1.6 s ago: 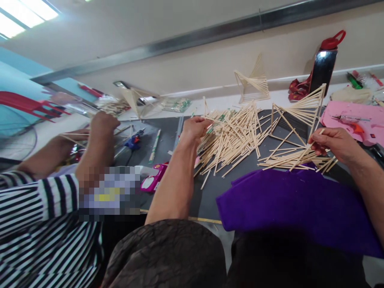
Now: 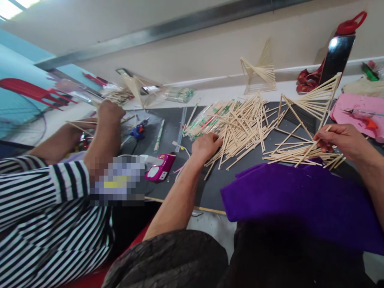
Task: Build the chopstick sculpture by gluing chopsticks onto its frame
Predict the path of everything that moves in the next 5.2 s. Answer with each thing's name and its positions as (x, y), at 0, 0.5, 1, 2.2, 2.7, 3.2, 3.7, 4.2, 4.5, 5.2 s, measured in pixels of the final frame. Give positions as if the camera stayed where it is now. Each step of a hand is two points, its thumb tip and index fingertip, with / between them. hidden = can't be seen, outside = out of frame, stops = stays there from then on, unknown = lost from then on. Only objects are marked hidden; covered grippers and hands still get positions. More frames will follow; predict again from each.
wooden chopstick: (313, 146) (316, 148) (319, 150) (317, 152) (322, 155) (320, 157) (319, 155) (319, 156) (319, 155) (347, 164)
bunch of loose chopsticks: hidden (227, 137) (222, 114) (177, 99) hidden hidden hidden hidden hidden hidden
left hand: (147, 144)/(145, 145) (152, 146)/(148, 147) (139, 123)/(135, 123) (109, 115)/(110, 118) (166, 130)/(166, 122) (164, 124)/(162, 118) (162, 128)/(164, 126) (164, 134)/(165, 131) (159, 124)/(158, 116) (216, 136)/(211, 131)
right hand: (237, 136)/(236, 143) (236, 136)/(235, 143) (236, 136)/(236, 144) (234, 138)/(235, 145) (233, 138)/(235, 145) (232, 140)/(235, 147) (231, 139)/(234, 146) (232, 139)/(234, 146) (232, 140)/(234, 146) (238, 128)/(238, 137)

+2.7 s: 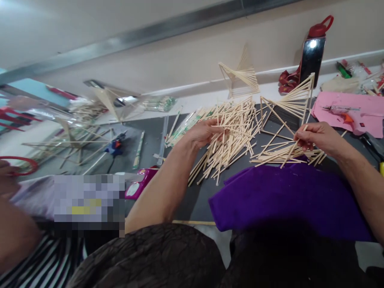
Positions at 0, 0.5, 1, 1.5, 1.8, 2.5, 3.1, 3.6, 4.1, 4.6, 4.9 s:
wooden chopstick: (294, 146) (293, 148) (292, 147) (292, 147) (291, 147) (315, 153) (339, 155) (323, 164) (270, 127) (289, 129) (301, 127)
wooden chopstick: hidden hidden hidden hidden hidden (269, 130) (329, 155) (318, 162) (267, 128) (285, 131) (296, 128)
left hand: (151, 135)/(151, 127) (148, 128)/(147, 123) (147, 133)/(149, 130) (150, 139)/(151, 136) (143, 129)/(142, 122) (198, 137)/(193, 133) (229, 152)/(222, 150) (228, 157)/(225, 158) (205, 132)/(202, 133) (210, 138)/(206, 140) (211, 140)/(209, 141)
right hand: (215, 137)/(218, 144) (215, 139)/(219, 145) (214, 139)/(218, 145) (215, 139)/(218, 145) (215, 139)/(218, 145) (218, 127)/(220, 136) (227, 118)/(229, 126) (214, 130)/(221, 137) (217, 144)/(215, 135) (209, 156)/(205, 152) (209, 158)/(203, 156)

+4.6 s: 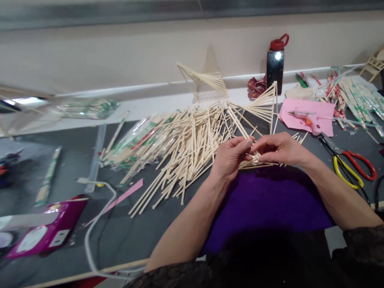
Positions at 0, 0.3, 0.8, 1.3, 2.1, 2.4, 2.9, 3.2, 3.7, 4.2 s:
wooden chopstick: (241, 132) (249, 130) (244, 127) (256, 122) hidden hidden hidden hidden hidden hidden
wooden chopstick: (239, 134) (246, 131) (241, 129) (236, 133) (229, 136) (240, 147) (234, 143) (224, 134) (235, 137) (234, 135)
left hand: (180, 144)/(176, 146) (180, 146)/(179, 147) (177, 142)/(176, 143) (179, 143)/(178, 144) (176, 143)/(177, 142) (178, 147)/(179, 145) (175, 147)/(177, 144) (171, 138)/(169, 138) (174, 142)/(174, 140) (177, 142)/(175, 140)
right hand: (181, 162)/(176, 158) (181, 163)/(175, 163) (182, 153)/(182, 145) (192, 149)/(187, 144) (180, 151)/(182, 159) (180, 152)/(179, 155) (182, 151)/(180, 158) (181, 150)/(181, 154) (185, 144)/(183, 148) (183, 151)/(185, 157)

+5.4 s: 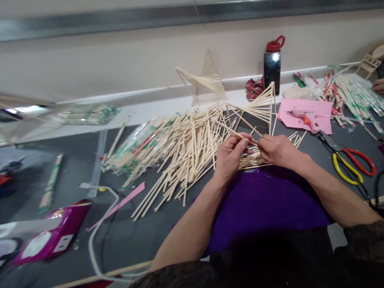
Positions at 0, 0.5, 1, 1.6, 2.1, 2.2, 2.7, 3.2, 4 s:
wooden chopstick: (237, 134) (259, 142) (272, 149) (267, 158) (270, 162) (269, 161) (269, 164) (274, 172) (271, 172)
left hand: (172, 142)/(174, 141) (182, 151)/(184, 150) (189, 157)/(190, 159) (191, 157)/(186, 160) (197, 160)/(191, 166) (196, 159)/(190, 164) (197, 160)/(190, 166) (198, 163)/(195, 167) (195, 160)/(194, 164)
right hand: (183, 150)/(183, 153) (197, 130)/(195, 134) (193, 125)/(191, 128) (191, 131)/(187, 133) (188, 131)/(188, 135) (188, 131)/(186, 134) (189, 136)/(185, 139) (217, 112)/(215, 122) (229, 84)/(223, 98)

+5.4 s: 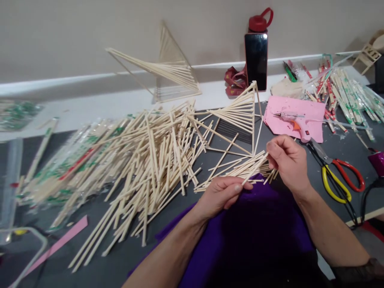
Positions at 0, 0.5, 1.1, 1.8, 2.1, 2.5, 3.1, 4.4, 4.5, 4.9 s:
wooden chopstick: (255, 169) (258, 186) (218, 169) (220, 159) (226, 161) (223, 160) (218, 159) (242, 138) (241, 138) (233, 146)
left hand: (165, 186)/(173, 191) (180, 197)/(179, 196) (159, 173)/(160, 170) (161, 178)/(167, 174) (162, 179)/(167, 179) (163, 175)/(166, 172) (159, 173)/(160, 169) (149, 197)/(149, 186) (146, 202)/(147, 193) (121, 154)/(115, 138)
right hand: (190, 146)/(192, 155) (180, 148)/(184, 157) (164, 175)/(170, 181) (172, 181)/(163, 182) (170, 181)/(166, 183) (175, 176)/(169, 179) (175, 172)/(171, 176) (186, 174)/(182, 174) (186, 175)/(182, 175) (184, 178)/(179, 180)

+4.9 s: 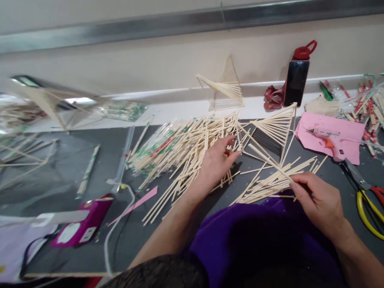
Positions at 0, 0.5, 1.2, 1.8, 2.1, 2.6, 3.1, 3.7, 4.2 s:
wooden chopstick: (271, 162) (267, 166) (265, 164) (260, 169) (258, 171) (294, 156) (280, 149) (257, 153) (250, 152)
partly built chopstick sculpture: (269, 132) (269, 132) (269, 132) (269, 132) (269, 132) (269, 132) (274, 148) (255, 146) (248, 143)
left hand: (162, 154)/(159, 141) (158, 155)/(161, 146) (149, 150)/(149, 147) (159, 154)/(158, 143) (162, 153)/(164, 147) (154, 154)/(154, 147) (170, 139)/(166, 125) (172, 134)/(171, 126) (173, 133)/(172, 127)
right hand: (216, 184)/(211, 185) (215, 185)/(210, 186) (214, 187)/(211, 186) (212, 189)/(208, 189) (213, 190)/(209, 189) (227, 178)/(223, 180) (219, 158)/(216, 161) (218, 153)/(213, 155) (214, 155)/(208, 157)

